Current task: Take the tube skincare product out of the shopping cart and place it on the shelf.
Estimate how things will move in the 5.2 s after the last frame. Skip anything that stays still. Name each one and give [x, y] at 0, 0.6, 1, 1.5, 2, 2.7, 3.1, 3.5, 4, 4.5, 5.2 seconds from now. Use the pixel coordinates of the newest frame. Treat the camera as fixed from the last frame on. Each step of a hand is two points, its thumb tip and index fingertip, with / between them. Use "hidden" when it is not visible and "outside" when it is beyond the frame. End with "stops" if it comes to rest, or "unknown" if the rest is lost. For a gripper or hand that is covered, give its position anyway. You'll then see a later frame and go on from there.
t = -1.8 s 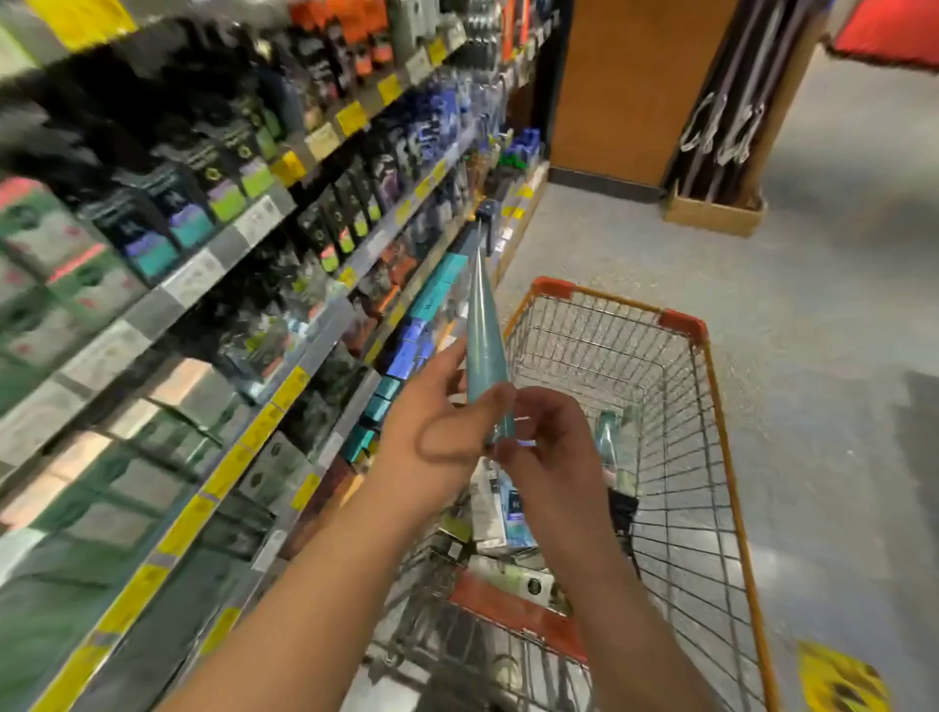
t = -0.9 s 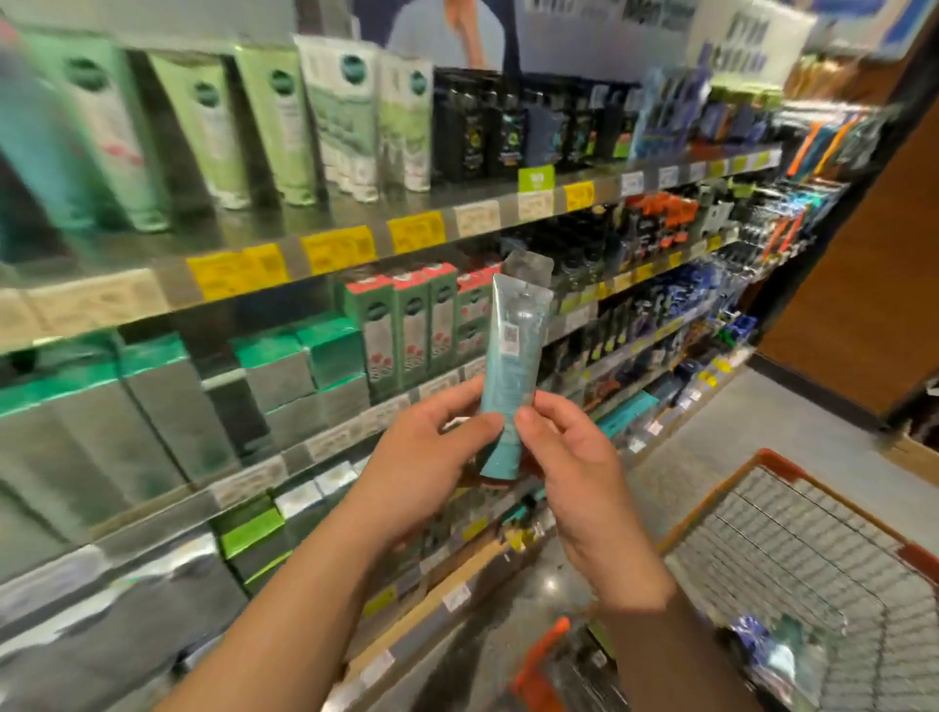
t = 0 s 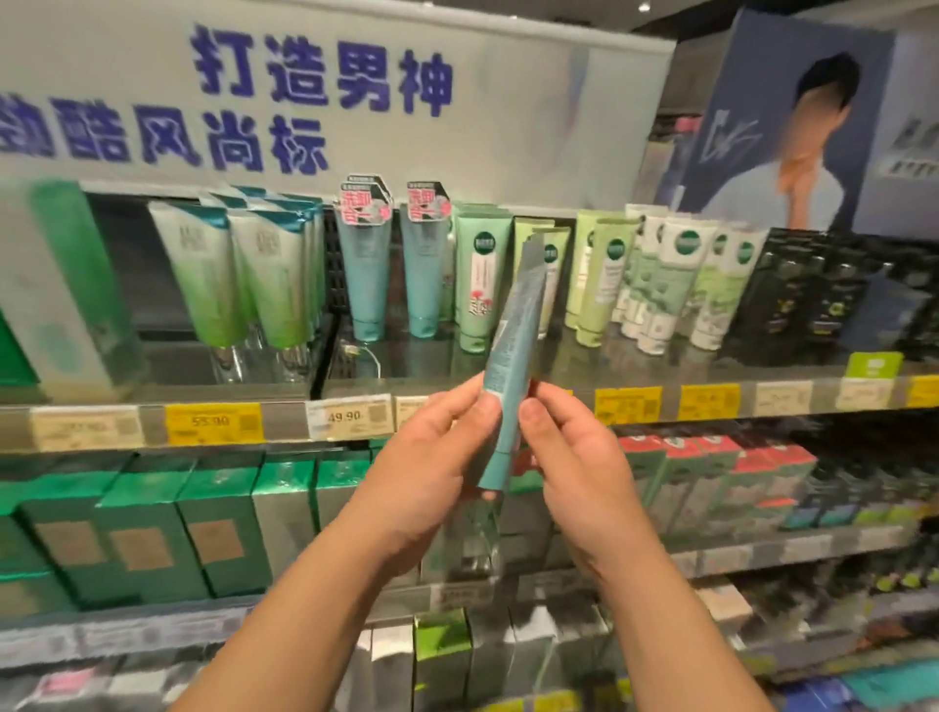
teal tube with pink sticker: [512, 364] [428, 264] [395, 246] [372, 268] [367, 267] [367, 276] [367, 276] [367, 276] hidden hidden hidden
left hand: [499, 401]/[528, 381] [406, 332]/[414, 296] [370, 318]/[352, 272] [363, 335]/[332, 274] [362, 342]/[335, 283] [356, 341]/[349, 280] [318, 366]/[332, 325] [409, 488]/[434, 442] outside/[677, 689] unknown
right hand: [518, 395]/[500, 385] [422, 334]/[420, 311] [375, 313]/[390, 299] [358, 331]/[377, 318] [356, 328]/[374, 312] [397, 303]/[406, 293] [431, 358]/[440, 340] [499, 479]/[501, 453] outside unknown

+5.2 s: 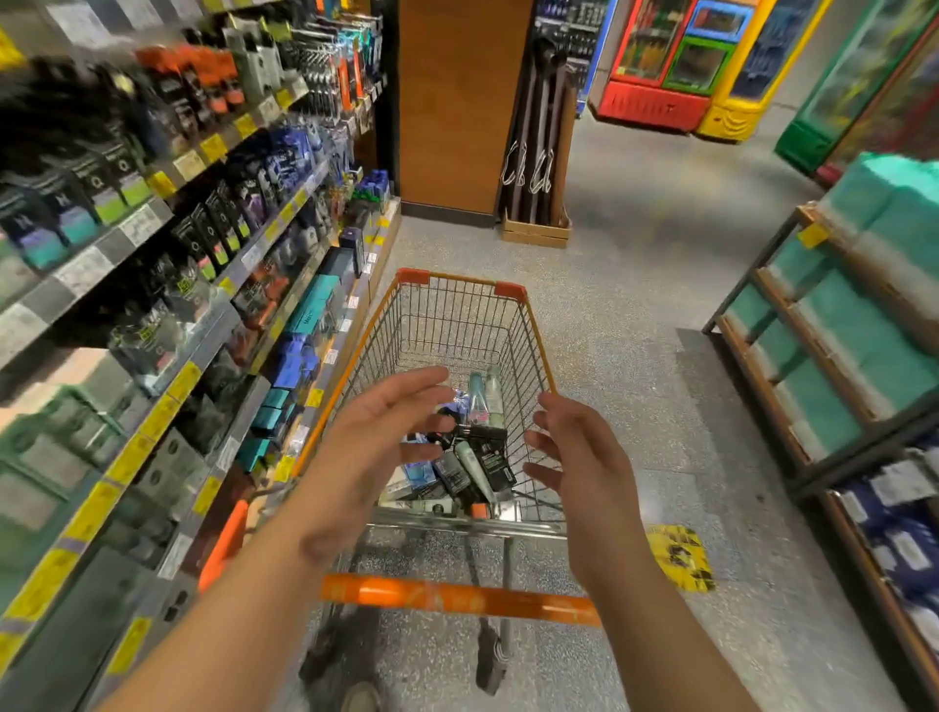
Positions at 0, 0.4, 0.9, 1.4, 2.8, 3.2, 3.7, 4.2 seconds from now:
teal tube with pink sticker: [477, 396] [477, 396] [477, 396] [477, 396] [477, 390] [460, 378] [418, 348] [365, 328]
left hand: [436, 388]/[445, 374] [422, 337]/[435, 323] [449, 346]/[454, 340] [452, 383]/[455, 380] [441, 386]/[444, 388] [449, 360]/[452, 353] [425, 312]/[429, 329] [357, 316]/[372, 304]
right hand: [554, 410]/[538, 399] [515, 356]/[505, 345] [494, 354]/[488, 347] [472, 389]/[473, 389] [486, 393]/[486, 395] [468, 369]/[467, 368] [418, 286]/[420, 305] [356, 268]/[349, 278]

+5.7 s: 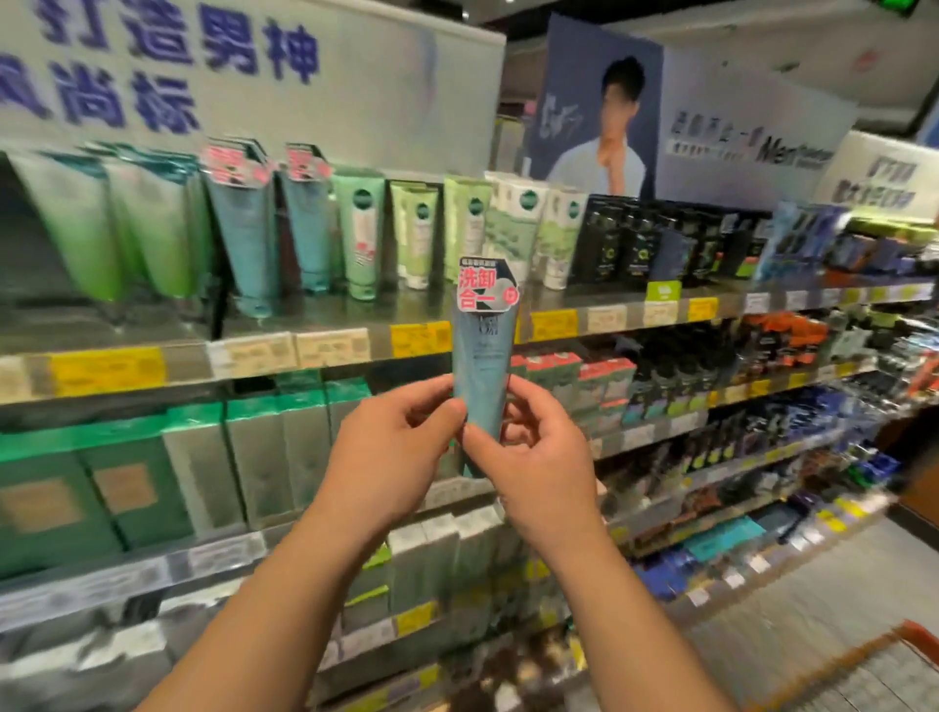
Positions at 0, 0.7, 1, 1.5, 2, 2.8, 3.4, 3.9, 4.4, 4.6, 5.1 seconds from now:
teal tube with pink sticker: [483, 367] [299, 227] [302, 204] [308, 227] [308, 226] [294, 235] hidden hidden hidden hidden hidden
left hand: [469, 399]/[487, 367] [291, 281]/[296, 248] [282, 277]/[277, 235] [268, 280]/[268, 257] [260, 287]/[263, 265] [350, 369]/[355, 354] [631, 582]/[638, 583] outside outside outside outside
right hand: [464, 430]/[488, 382] [306, 295]/[327, 263] [299, 262]/[331, 240] [303, 275]/[334, 255] [297, 278]/[335, 256] [401, 357]/[411, 335] [715, 642]/[713, 625] outside outside outside outside

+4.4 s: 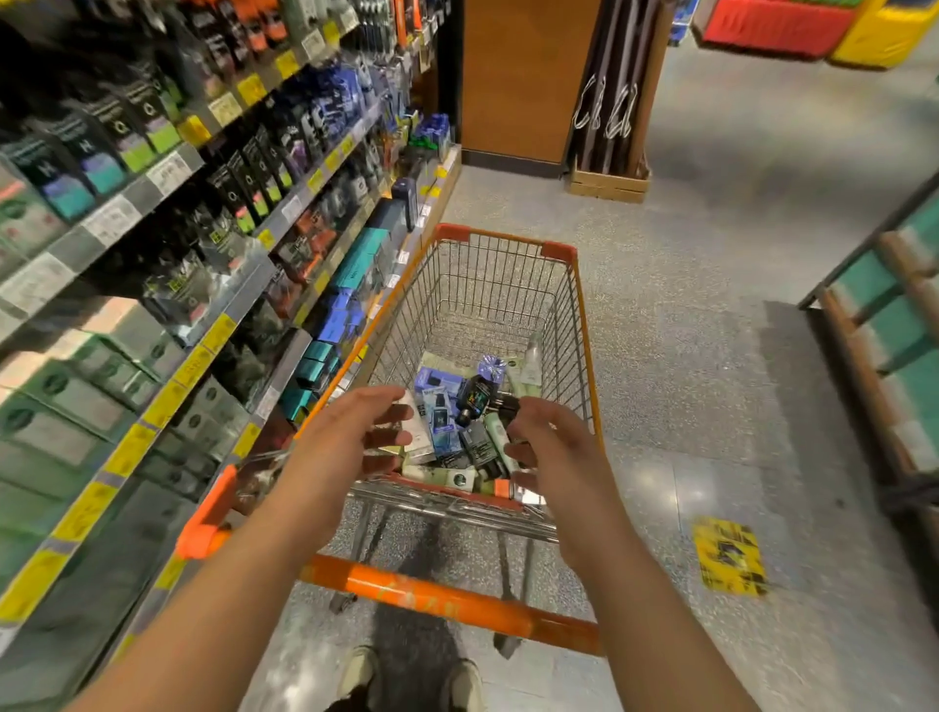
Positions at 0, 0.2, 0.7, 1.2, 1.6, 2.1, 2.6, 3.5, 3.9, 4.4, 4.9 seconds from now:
green tube with white floral label: [499, 437] [499, 437] [499, 437] [499, 437] [499, 437] [499, 436] [497, 424] [464, 296] [461, 221] [252, 187] outside
left hand: [386, 393]/[404, 394] [395, 382]/[412, 383] [432, 359]/[439, 367] [462, 362]/[464, 370] [470, 375]/[475, 380] [464, 394]/[468, 400] [462, 387]/[468, 392] [457, 312]/[466, 299] [464, 259]/[460, 238] [277, 231]/[258, 199] outside
right hand: [520, 405]/[515, 396] [508, 404]/[504, 393] [512, 383]/[511, 374] [501, 396]/[506, 401] [489, 425]/[501, 422] [499, 459]/[513, 451] [500, 441]/[502, 444] [473, 261]/[465, 278] [483, 199]/[466, 213] [278, 294]/[273, 234] outside

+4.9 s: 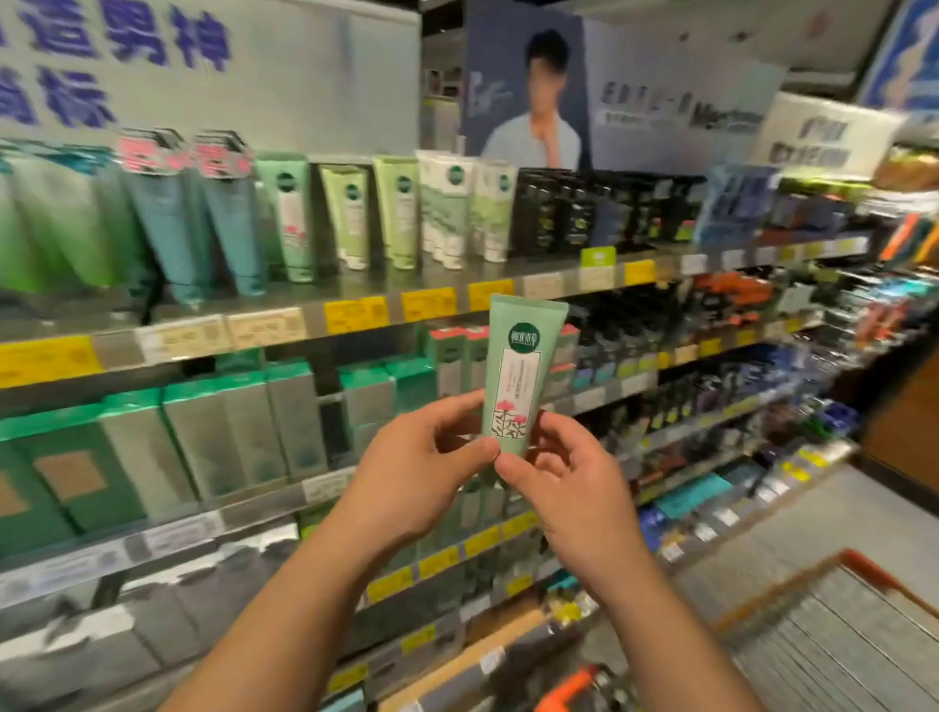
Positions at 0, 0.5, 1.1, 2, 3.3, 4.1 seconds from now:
green tube with white floral label: [518, 376] [288, 284] [291, 199] [291, 216] [277, 223] hidden
left hand: [497, 449]/[506, 400] [281, 349]/[288, 305] [269, 262]/[282, 218] [286, 272]/[289, 252] [335, 391]/[337, 376] [695, 661]/[706, 653]
right hand: [500, 463]/[514, 422] [290, 363]/[294, 330] [296, 254]/[314, 223] [296, 267]/[312, 246] [394, 395]/[390, 399] outside

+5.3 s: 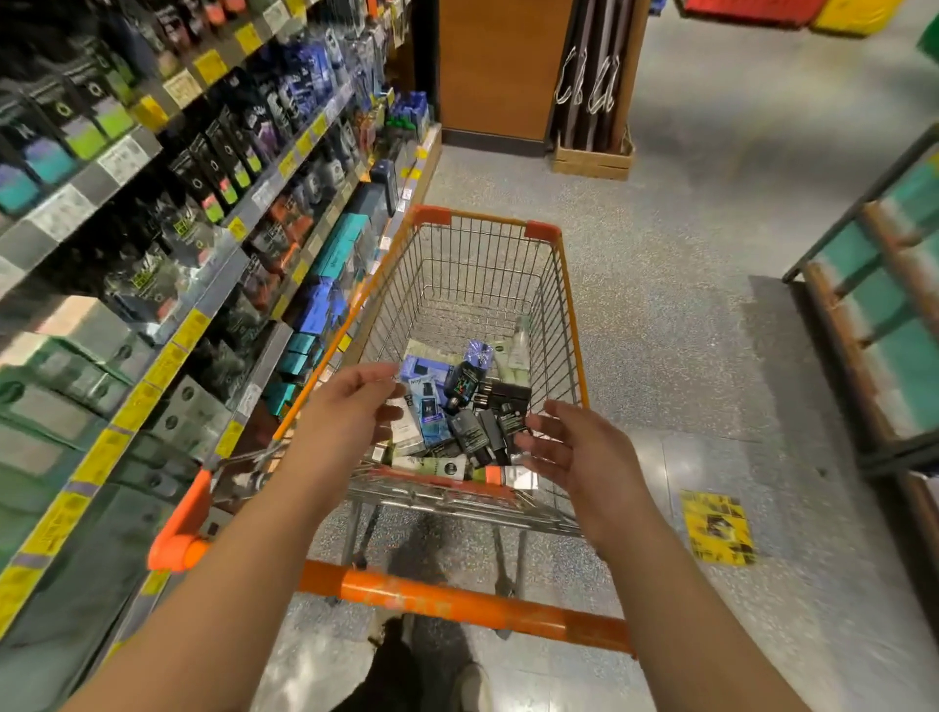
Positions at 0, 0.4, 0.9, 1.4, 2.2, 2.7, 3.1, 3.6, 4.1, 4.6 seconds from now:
green tube with white floral label: [519, 348] [519, 348] [519, 348] [519, 348] [519, 348] [523, 344] [502, 342] [471, 346] [476, 323] [429, 259]
left hand: [386, 373]/[397, 372] [378, 332]/[386, 332] [403, 337]/[411, 332] [436, 331]/[441, 331] [451, 344]/[456, 350] [449, 358]/[450, 362] [452, 351]/[453, 356] [455, 330]/[460, 325] [455, 316]/[464, 301] [408, 271]/[408, 239]
right hand: [557, 407]/[543, 407] [529, 373]/[524, 375] [531, 374]/[525, 379] [512, 350]/[507, 351] [504, 358]/[512, 353] [503, 363]/[529, 350] [500, 349]/[499, 351] [478, 329]/[471, 346] [479, 284]/[470, 300] [421, 183]/[407, 211]

